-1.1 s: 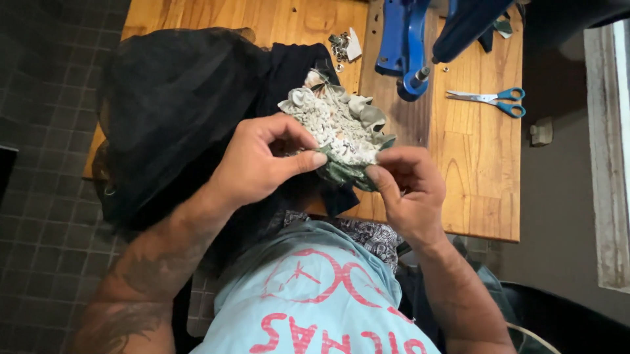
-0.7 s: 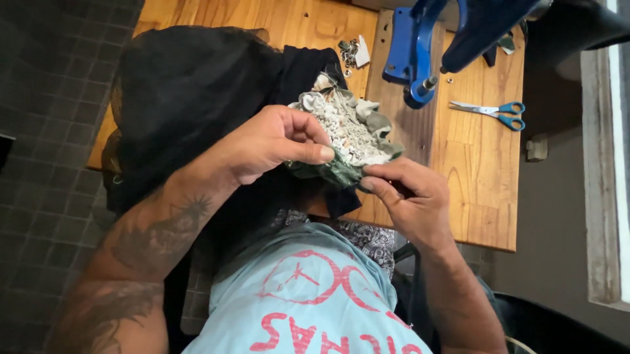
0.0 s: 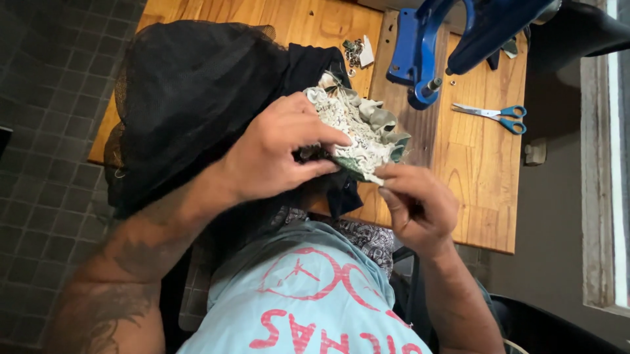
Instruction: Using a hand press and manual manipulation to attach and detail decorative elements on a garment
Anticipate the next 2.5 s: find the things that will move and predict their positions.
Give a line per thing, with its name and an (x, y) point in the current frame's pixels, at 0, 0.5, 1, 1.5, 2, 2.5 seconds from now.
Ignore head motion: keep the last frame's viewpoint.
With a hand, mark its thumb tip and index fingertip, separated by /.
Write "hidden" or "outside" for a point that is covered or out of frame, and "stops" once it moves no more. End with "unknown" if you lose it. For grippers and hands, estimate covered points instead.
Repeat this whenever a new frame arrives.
cream and green ruffled fabric piece: (352, 130) (340, 138) (334, 136) (341, 132) (350, 129) (351, 124)
small dark metal thread snips: hidden hidden hidden hidden (372, 202) (356, 208)
left hand: (342, 165)/(351, 141) (326, 170)/(318, 177) (310, 160)/(323, 154) (338, 172)/(324, 135) (346, 163)/(339, 119) (343, 157)/(345, 115)
right hand: (379, 184)/(386, 183) (374, 201)/(360, 196) (354, 214)/(343, 200) (337, 198)/(330, 190) (362, 206)/(348, 191) (362, 220)/(343, 185)

